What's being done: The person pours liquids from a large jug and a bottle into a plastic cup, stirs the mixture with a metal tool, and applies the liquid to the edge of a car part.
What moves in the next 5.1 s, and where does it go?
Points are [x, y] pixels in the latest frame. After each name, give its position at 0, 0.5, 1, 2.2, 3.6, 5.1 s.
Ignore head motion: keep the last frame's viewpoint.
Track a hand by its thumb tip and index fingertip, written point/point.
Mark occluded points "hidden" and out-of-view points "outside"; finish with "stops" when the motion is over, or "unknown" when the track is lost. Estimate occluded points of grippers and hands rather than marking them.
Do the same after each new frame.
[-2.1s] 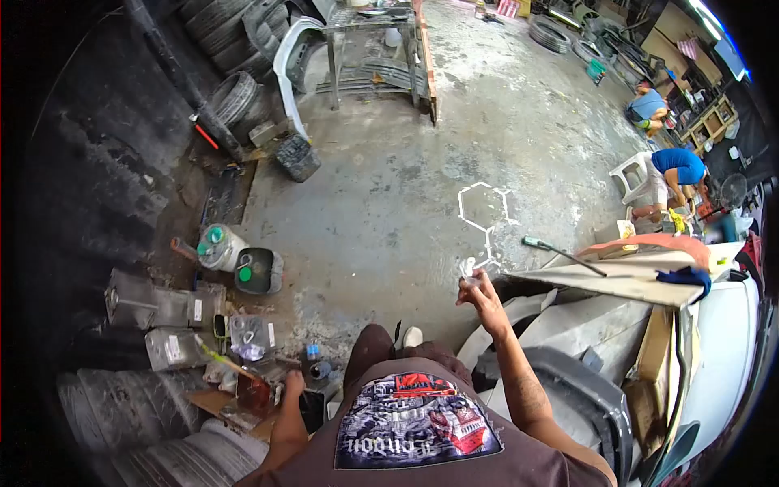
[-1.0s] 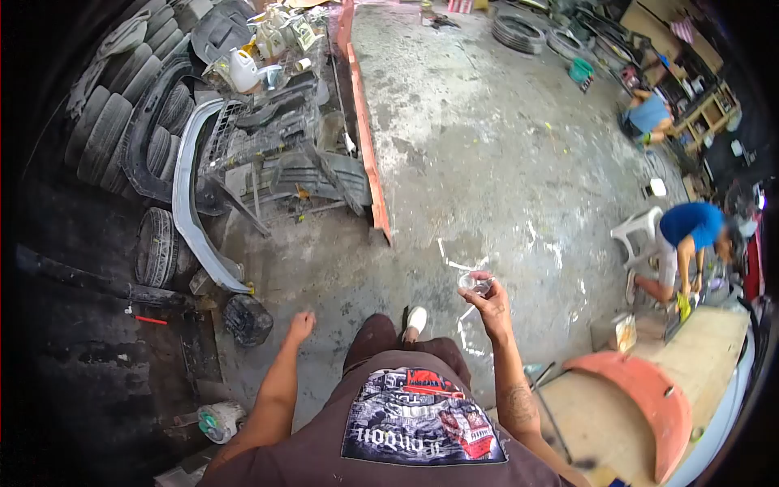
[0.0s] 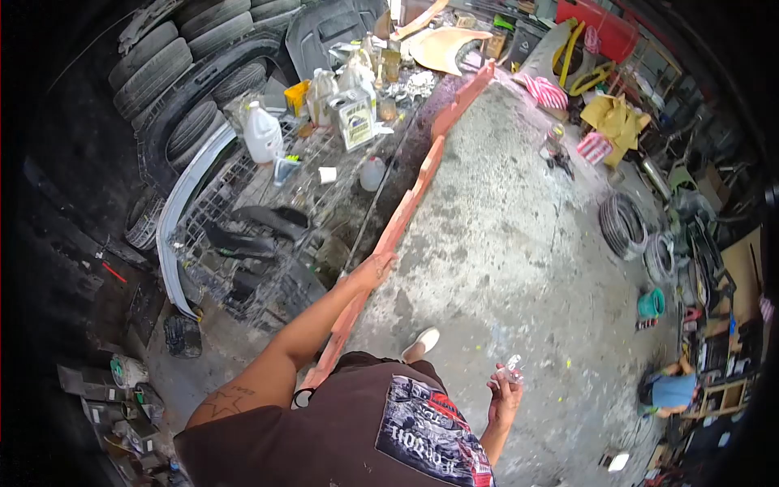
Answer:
clear plastic cup: [506, 376] [531, 199] [497, 127] [494, 86] [504, 94] [503, 71]
thin metal stirring tool: hidden hidden [492, 112] hidden hidden [493, 61]
large translucent jug with a rag on its handle: [323, 97] [323, 97] [323, 97] [323, 97] [311, 80] [486, 40]
left hand: [390, 261]/[394, 255] [416, 181]/[413, 179] [487, 116]/[488, 117] [385, 82]/[383, 83] [295, 66]/[293, 70] [497, 45]/[492, 43]
right hand: [500, 373]/[511, 363] [526, 200]/[520, 195] [504, 121]/[493, 125] [491, 83]/[485, 88] [501, 91]/[497, 93] [504, 71]/[497, 69]

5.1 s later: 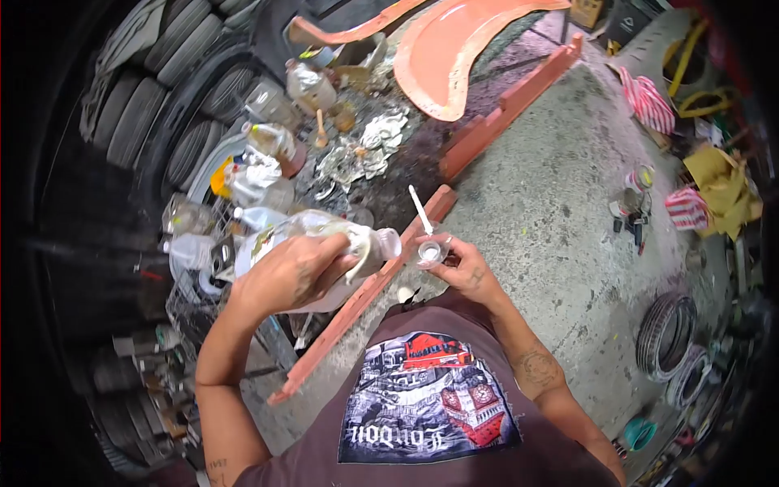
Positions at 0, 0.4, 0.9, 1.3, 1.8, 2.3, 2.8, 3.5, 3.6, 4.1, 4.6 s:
clear plastic cup: [431, 251] [420, 259] [406, 267] [401, 265] [399, 262] [403, 249] [396, 254] [385, 262] stops
thin metal stirring tool: [420, 209] [416, 211] [403, 221] [395, 223] [391, 221] [390, 207] [382, 216] [376, 222] stops
large translucent jug with a rag on its handle: [304, 256] [291, 269] [277, 269] [270, 269] [268, 265] [288, 261] [281, 278] [263, 273] [261, 273] stops
left hand: [349, 260]/[332, 254] [370, 274]/[346, 269] [367, 279]/[345, 274] [357, 283]/[345, 280] [359, 276]/[343, 272] [339, 267]/[322, 266] [334, 273]/[316, 273] stops
right hand: [425, 263]/[419, 241] [424, 269]/[417, 243] [414, 275]/[406, 249] [408, 273]/[398, 249] [404, 270]/[395, 247] [405, 264]/[394, 240] [397, 268]/[387, 247] [393, 274]/[385, 251] stops

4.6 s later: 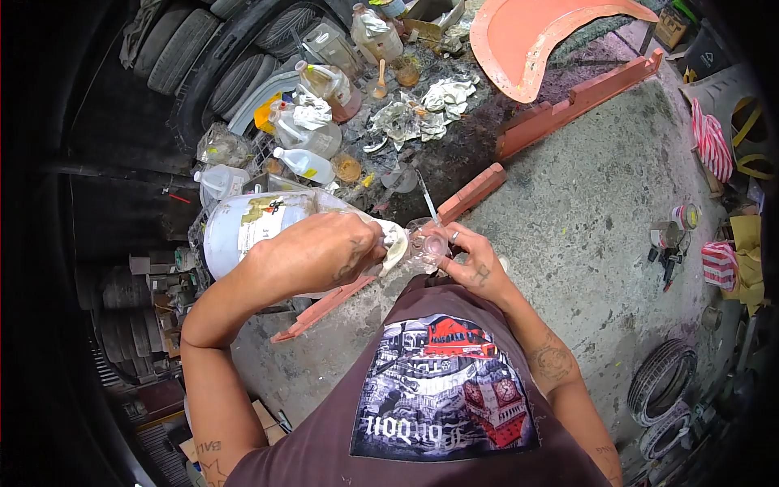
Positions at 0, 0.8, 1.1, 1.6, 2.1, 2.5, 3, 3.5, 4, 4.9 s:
clear plastic cup: [428, 245] [441, 240] [448, 233] [467, 204] [490, 216] [491, 241] [470, 245] [463, 230] [475, 243] [394, 193]
thin metal stirring tool: [428, 200] [435, 190] [437, 184] [438, 143] hidden hidden hidden hidden hidden [397, 148]
large translucent jug with a rag on its handle: [286, 239] [311, 236] [346, 243] [374, 247] [209, 163] [226, 134] [272, 137] [258, 137] stops
left hand: [381, 252]/[359, 245] [372, 247]/[349, 243] [361, 247]/[351, 245] [354, 244]/[361, 226] [157, 177]/[158, 169] [194, 117]/[203, 118] [247, 122]/[251, 121] [265, 153]/[269, 161] [280, 155]/[282, 163] [322, 177]/[312, 170]
right hand: [434, 259]/[430, 231] [441, 255]/[435, 227] [443, 251]/[438, 223] [454, 229]/[446, 194] [470, 222]/[481, 193] [466, 238]/[491, 213] [446, 240]/[474, 220] [442, 227]/[468, 204] [453, 244]/[475, 219] [387, 204]/[394, 182]

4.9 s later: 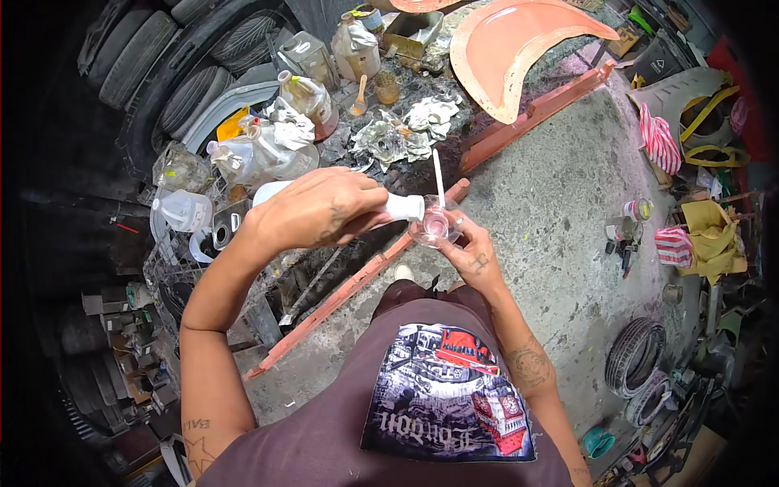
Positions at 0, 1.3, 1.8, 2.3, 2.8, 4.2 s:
clear plastic cup: [436, 225] [436, 240] [433, 242] [434, 241] [436, 236] [502, 252]
thin metal stirring tool: [438, 178] [438, 195] [434, 197] [436, 197] [436, 193] [504, 215]
small white bottle with yellow sticker: [323, 202] [308, 194] [305, 197] [306, 200] [362, 233] [283, 192]
left hand: [383, 214]/[367, 204] [402, 233]/[387, 222] [402, 233]/[387, 223] [400, 232]/[388, 223] [392, 242]/[381, 233] [276, 183]/[275, 191]
right hand: [432, 237]/[433, 213] [433, 252]/[433, 227] [430, 252]/[428, 235] [431, 252]/[428, 229] [431, 249]/[429, 229] [486, 257]/[493, 237]

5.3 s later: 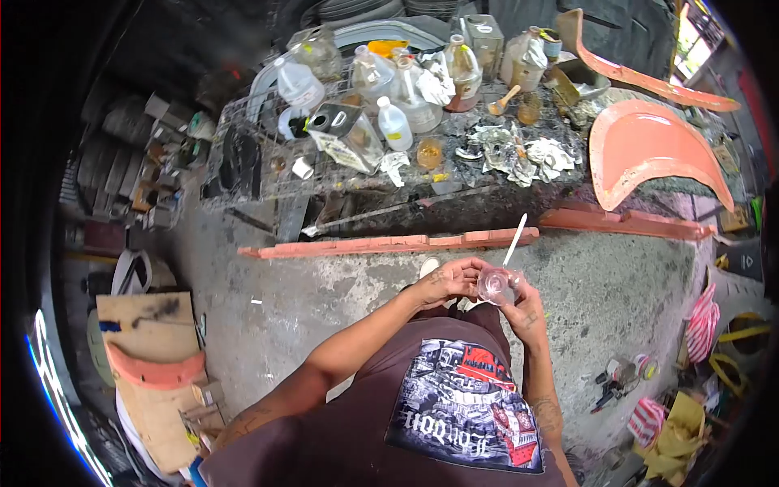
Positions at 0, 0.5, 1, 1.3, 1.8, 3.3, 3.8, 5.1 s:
clear plastic cup: [498, 286] [392, 313] [257, 350] [218, 332] [168, 298] [117, 221] [116, 209] [102, 233]
thin metal stirring tool: [515, 240] [385, 270] [238, 327] [200, 312] [165, 295] [161, 288] [130, 253] [98, 248]
left hand: [478, 286]/[490, 268] [374, 319]/[378, 292] [250, 356]/[249, 343] [214, 339]/[215, 331] [169, 309]/[171, 304] [161, 290]/[162, 290] [130, 255]/[131, 255] [97, 251]/[98, 251]
right hand: [490, 294]/[492, 272] [386, 329]/[380, 312] [257, 361]/[254, 350] [219, 341]/[218, 335] [170, 302]/[168, 301] [118, 226]/[118, 223] [116, 213]/[116, 210] [102, 234]/[103, 235]

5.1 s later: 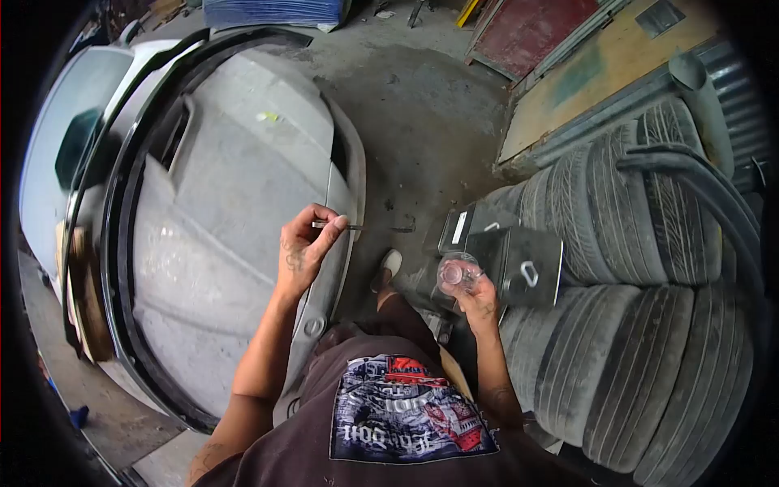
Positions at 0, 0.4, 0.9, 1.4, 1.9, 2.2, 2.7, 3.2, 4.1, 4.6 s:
clear plastic cup: [459, 273] [476, 147] [455, 37] outside outside outside outside outside outside outside
thin metal stirring tool: [363, 228] [457, 95] outside outside outside outside outside outside outside outside
left hand: [343, 219]/[339, 225] [450, 92]/[442, 92] outside/[434, 0] outside outside outside outside outside outside unknown
right hand: [447, 285]/[452, 266] [467, 151]/[467, 141] [450, 39]/[449, 36] outside outside outside outside outside outside outside

